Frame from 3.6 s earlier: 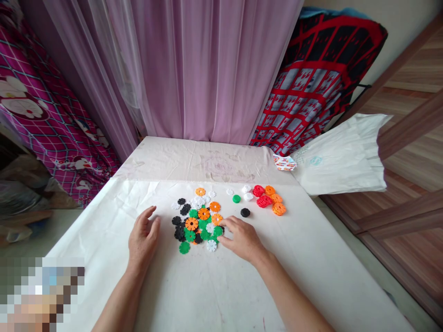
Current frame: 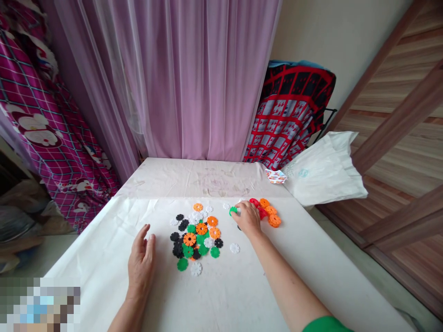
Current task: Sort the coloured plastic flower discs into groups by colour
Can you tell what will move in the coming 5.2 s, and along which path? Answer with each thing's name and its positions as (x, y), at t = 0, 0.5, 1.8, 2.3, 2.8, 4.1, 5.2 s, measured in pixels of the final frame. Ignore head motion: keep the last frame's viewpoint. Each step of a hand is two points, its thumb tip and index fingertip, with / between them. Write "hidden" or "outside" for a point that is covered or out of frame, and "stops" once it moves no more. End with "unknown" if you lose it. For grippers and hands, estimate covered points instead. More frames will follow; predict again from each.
green flower disc: (215, 252) (215, 252) (221, 243) (234, 211) (233, 212) hidden hidden
right hand: (234, 212)/(235, 208) (232, 221)/(229, 220) (224, 242)/(223, 237) (234, 212)/(234, 209) (219, 233)/(211, 229) (240, 208)/(238, 209) (234, 213)/(232, 208)

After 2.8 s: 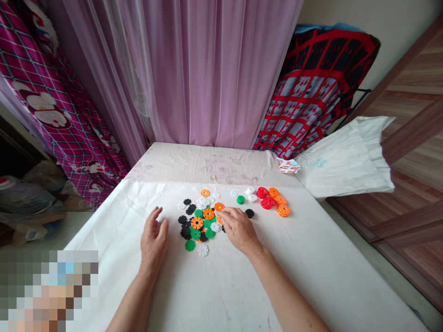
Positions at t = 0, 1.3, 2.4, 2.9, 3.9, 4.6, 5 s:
orange flower disc: (220, 219) (229, 226) stops
orange flower disc: (219, 207) (219, 207) (219, 207) (219, 207) (237, 219) (241, 219) (241, 219)
right hand: (226, 218)/(217, 214) (248, 196)/(245, 196) (241, 200)/(239, 195) (226, 203)/(219, 198) (213, 210)/(204, 205) (226, 231)/(220, 226) (213, 227)/(215, 223)

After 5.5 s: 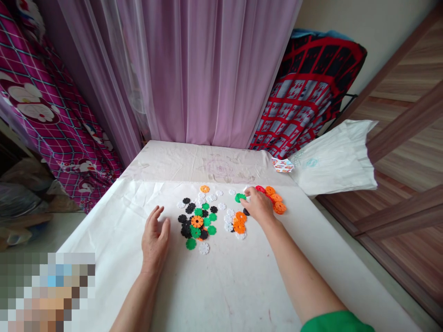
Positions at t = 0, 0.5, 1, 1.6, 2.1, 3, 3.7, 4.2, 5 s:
green flower disc: (213, 218) (213, 218) (213, 218) (227, 207) (240, 196) (239, 196) (239, 196) hidden hidden
green flower disc: hidden hidden hidden (207, 222) (207, 222) (207, 222) (211, 220) (224, 209) (240, 195)
right hand: (243, 200)/(244, 194) (241, 196)/(242, 191) (217, 221)/(214, 217) (228, 210)/(227, 205) (241, 198)/(241, 193) (225, 210)/(220, 210) (217, 217)/(215, 218) unknown

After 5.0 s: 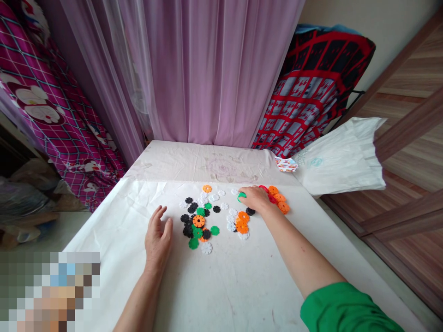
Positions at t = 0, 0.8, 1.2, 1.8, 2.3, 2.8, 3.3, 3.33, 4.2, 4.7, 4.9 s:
orange flower disc: (199, 221) (199, 217) (252, 229) (242, 227) (263, 230) stops
orange flower disc: (243, 218) (243, 218) (243, 218) (243, 218) (243, 218) (243, 218) (243, 218) (243, 218) (244, 229) (259, 242) (267, 230)
right hand: (243, 198)/(239, 193) (202, 218)/(199, 214) (255, 228)/(252, 224) (239, 231)/(242, 226) (263, 235)/(264, 227) (261, 235)/(262, 228) (236, 233)/(234, 225) (233, 234)/(231, 224) (247, 233)/(242, 230) (260, 245)/(259, 236) (268, 235)/(267, 227)

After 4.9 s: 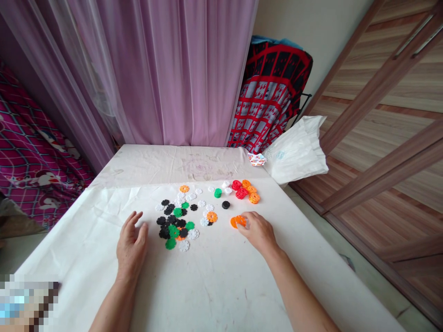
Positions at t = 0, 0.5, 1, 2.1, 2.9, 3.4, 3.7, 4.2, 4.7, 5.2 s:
orange flower disc: (212, 217) (212, 217) (211, 219) (237, 222) (235, 222) (235, 222) (235, 222) (235, 222) (235, 222) hidden
orange flower disc: (180, 238) (180, 238) (180, 238) (180, 238) (180, 238) (180, 238) (184, 233) (187, 232) (187, 231) (237, 220)
left hand: (145, 222)/(142, 213) (145, 222)/(142, 213) (145, 222)/(143, 212) (145, 222)/(143, 212) (177, 245)/(176, 228) (174, 244)/(175, 226) (174, 245)/(177, 230) (177, 247)/(178, 232) stops
right hand: (242, 224)/(242, 218) (230, 221)/(227, 216) (212, 224)/(211, 214) (237, 227)/(238, 220) (232, 236)/(227, 227) (185, 245)/(183, 229) (188, 234)/(190, 226) (186, 235)/(188, 231) (192, 226)/(189, 225) (241, 216)/(243, 216)

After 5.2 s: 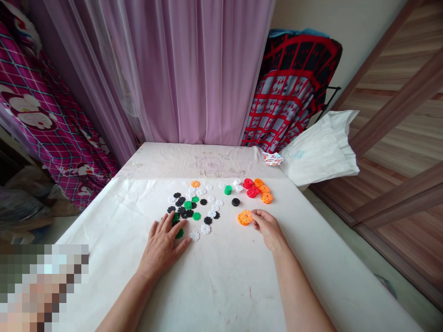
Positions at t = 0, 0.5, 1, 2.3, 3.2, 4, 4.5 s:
orange flower disc: (195, 184) (195, 184) (195, 184) (248, 212) (251, 216) (273, 208) (272, 207)
left hand: (186, 237)/(185, 222) (186, 237)/(185, 222) (177, 229)/(177, 216) (159, 219)/(161, 210) stops
right hand: (250, 214)/(252, 214) (246, 215)/(248, 212) (242, 218)/(243, 209) (253, 209)/(253, 210) (250, 219)/(248, 210) (270, 211)/(275, 203) (273, 210)/(277, 204)

